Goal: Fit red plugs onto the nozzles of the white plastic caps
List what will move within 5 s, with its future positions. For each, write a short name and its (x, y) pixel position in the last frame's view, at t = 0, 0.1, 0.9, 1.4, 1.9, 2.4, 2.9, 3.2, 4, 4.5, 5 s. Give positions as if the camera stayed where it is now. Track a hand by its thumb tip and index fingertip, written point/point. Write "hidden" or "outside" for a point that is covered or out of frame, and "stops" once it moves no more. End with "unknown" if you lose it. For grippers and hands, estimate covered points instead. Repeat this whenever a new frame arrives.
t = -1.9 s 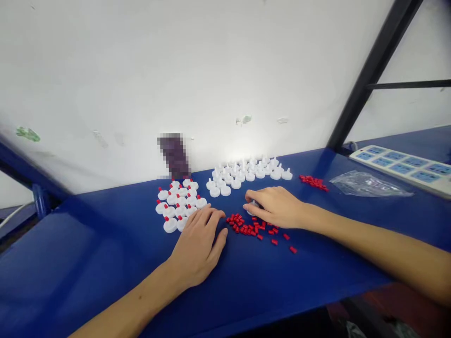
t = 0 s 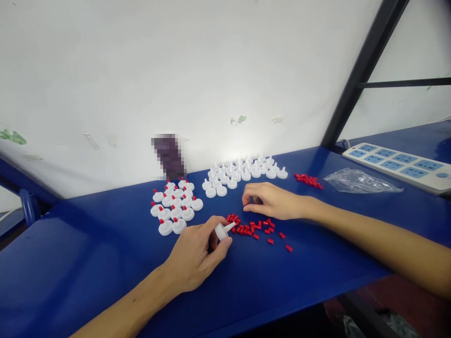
white plastic nozzle cap: (223, 231) (224, 233) (226, 238) (224, 241) (222, 250) (223, 250) (229, 240) (228, 240) (218, 242) (215, 230) (209, 226)
white plastic nozzle cap: (271, 174) (271, 174) (271, 174) (271, 174) (271, 174) (271, 174) (271, 174) (271, 174) (271, 173) (266, 183) (254, 199)
small red plug: (245, 207) (242, 213) (240, 229) (240, 234) (236, 244) (238, 240) (241, 236) (243, 234) (233, 240) (229, 229) (217, 220)
left hand: (229, 238)/(230, 228) (230, 241)/(231, 231) (233, 248)/(229, 234) (231, 250)/(229, 250) (233, 259)/(232, 255) (236, 258)/(232, 247) (234, 246)/(234, 233) (237, 250)/(234, 254) (226, 239)/(225, 240) (222, 232)/(225, 231) (214, 220)/(216, 220)
right hand: (246, 210)/(247, 208) (243, 215)/(244, 213) (239, 238)/(240, 233) (241, 240)/(240, 237) (238, 245)/(246, 248) (235, 246)/(257, 252) (235, 233)/(255, 244) (241, 240)/(242, 243) (270, 173)/(267, 158) (265, 181)/(267, 185) (253, 196)/(254, 198)

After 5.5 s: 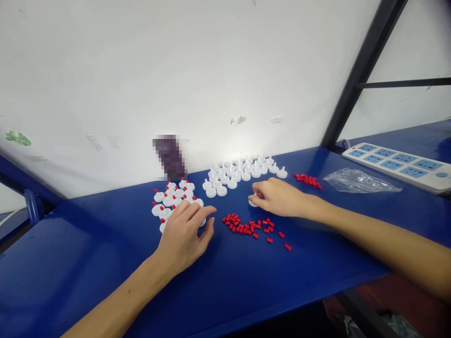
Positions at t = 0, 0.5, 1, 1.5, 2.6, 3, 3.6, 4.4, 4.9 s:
white plastic nozzle cap: (253, 201) (229, 229) (222, 223) (225, 231) (230, 240) (226, 234) (222, 237) (223, 235) (222, 240)
small red plug: (205, 214) (195, 208) stops
small red plug: hidden hidden hidden (244, 206) (239, 229) hidden hidden (235, 223) (236, 227)
left hand: (209, 216)/(215, 212) (231, 242)/(232, 227) (224, 231)/(221, 230) (230, 239)/(224, 239) (234, 251)/(229, 253) (231, 243)/(229, 244) (227, 241)/(228, 243) (229, 244)/(228, 237) (228, 246)/(227, 248)
right hand: (251, 197)/(262, 202) (238, 231)/(234, 229) (243, 216)/(234, 218) (249, 210)/(249, 212) (243, 230)/(238, 232) (241, 225)/(230, 226) (240, 227)/(228, 231) (237, 224)/(234, 228) (240, 233)/(232, 231)

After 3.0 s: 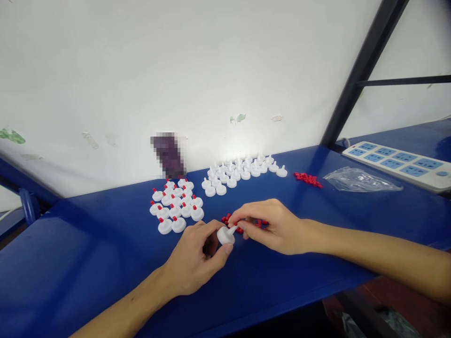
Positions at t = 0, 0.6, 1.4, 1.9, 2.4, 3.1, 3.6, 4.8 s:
white plastic nozzle cap: (225, 236) (221, 238) (223, 236) (222, 242) (224, 245) (231, 253) (232, 254) hidden
white plastic nozzle cap: (282, 172) (282, 172) (282, 172) (282, 172) (282, 172) (282, 172) (282, 172) (245, 202)
small red plug: hidden hidden (235, 224) (236, 229) (237, 235) hidden hidden hidden
left hand: (231, 244)/(229, 244) (226, 242)/(227, 244) (228, 245)/(228, 238) (227, 247)/(226, 249) (229, 249)/(227, 257) (232, 261)/(231, 258) (236, 259)/(235, 249) (205, 219)/(209, 216)
right hand: (241, 226)/(230, 227) (240, 228)/(228, 233) (237, 225)/(234, 229) (240, 234)/(232, 232) (238, 235)/(237, 234) (239, 245)/(245, 255) (241, 248)/(263, 247) (245, 200)/(241, 201)

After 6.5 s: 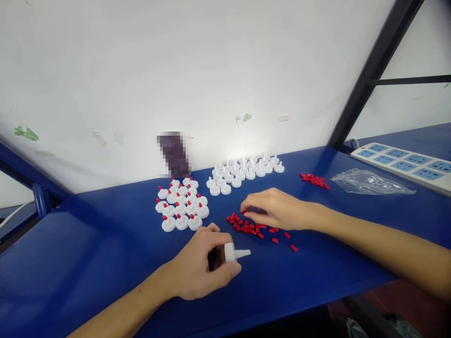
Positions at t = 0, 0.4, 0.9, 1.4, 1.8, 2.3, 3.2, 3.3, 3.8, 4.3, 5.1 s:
white plastic nozzle cap: (232, 253) (227, 238) (229, 235) (226, 241) (230, 247) (230, 244) (233, 246) (232, 237) (226, 239) (231, 236) (215, 216)
white plastic nozzle cap: (225, 189) (225, 189) (225, 189) (225, 189) (225, 189) (225, 189) (225, 189) (225, 189) (225, 189) (233, 191) (245, 195)
small red plug: (242, 212) (245, 230) (243, 231) (240, 237) (243, 242) (237, 238) (246, 234) (247, 233) (242, 240) (245, 233) (216, 212)
left hand: (240, 265)/(223, 270) (238, 243)/(224, 254) (240, 241)/(221, 251) (240, 251)/(221, 259) (240, 257)/(228, 261) (241, 251)/(230, 248) (240, 239)/(235, 271) (242, 241)/(244, 251) (231, 243)/(227, 239) (234, 236)/(240, 236) (234, 244)/(243, 234)
right hand: (248, 217)/(244, 216) (250, 235)/(247, 237) (250, 234)/(243, 234) (245, 240)/(244, 237) (246, 243)/(257, 247) (243, 242)/(260, 246) (247, 244)/(244, 247) (246, 240)/(241, 239) (245, 200)/(237, 187) (241, 198)/(234, 193) (246, 193)/(243, 194)

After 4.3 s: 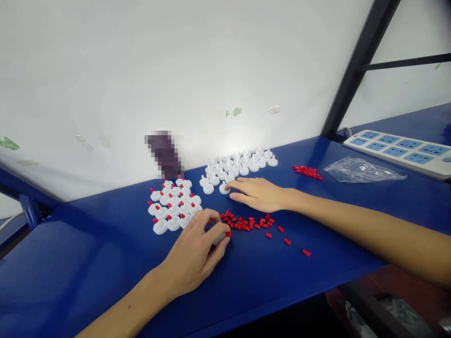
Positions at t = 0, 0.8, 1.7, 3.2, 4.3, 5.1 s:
white plastic nozzle cap: (219, 237) (201, 218) (202, 200) (180, 204) stops
white plastic nozzle cap: (224, 189) (236, 193) (236, 192) (217, 225) (215, 229) (217, 240)
small red plug: (228, 235) (199, 214) (201, 194) (175, 199) stops
small red plug: (307, 253) (307, 253) (307, 253) (307, 258) (234, 221) (233, 229)
left hand: (224, 235)/(231, 235) (224, 244)/(232, 233) (211, 234)/(230, 213) (218, 231)/(220, 220) (218, 237)/(223, 217) (221, 246)/(226, 230)
right hand: (231, 196)/(226, 191) (237, 190)/(235, 191) (236, 194)/(235, 194) (305, 261)/(309, 238) (240, 223)/(231, 225) (234, 237)/(229, 234)

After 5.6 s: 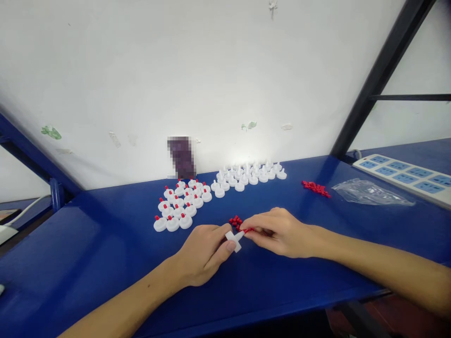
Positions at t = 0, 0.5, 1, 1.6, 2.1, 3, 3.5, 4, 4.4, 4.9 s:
white plastic nozzle cap: (234, 241) (232, 250) (233, 254) (236, 240) (214, 212) (211, 205) stops
white plastic nozzle cap: (240, 187) (240, 187) (240, 187) (240, 187) (240, 187) (244, 191) (248, 191) (245, 198) (233, 220) (231, 223)
small red plug: (247, 230) (246, 242) (246, 246) (240, 228) (218, 207) (210, 200) stops
left hand: (236, 239)/(226, 253) (237, 250)/(224, 259) (241, 259)/(226, 262) (236, 242)/(241, 230) (217, 216)/(216, 210) (220, 222)/(234, 212) (229, 230)/(247, 225) (231, 226)/(244, 213) (236, 228)/(236, 219) (235, 232)/(234, 228)
right hand: (248, 236)/(242, 236) (249, 244)/(242, 243) (250, 251)/(246, 253) (244, 235)/(246, 240) (252, 192)/(245, 186) (252, 195)/(241, 181) (249, 192)/(243, 185) (248, 195)/(247, 198) (247, 215)/(235, 207) (252, 223)/(250, 227)

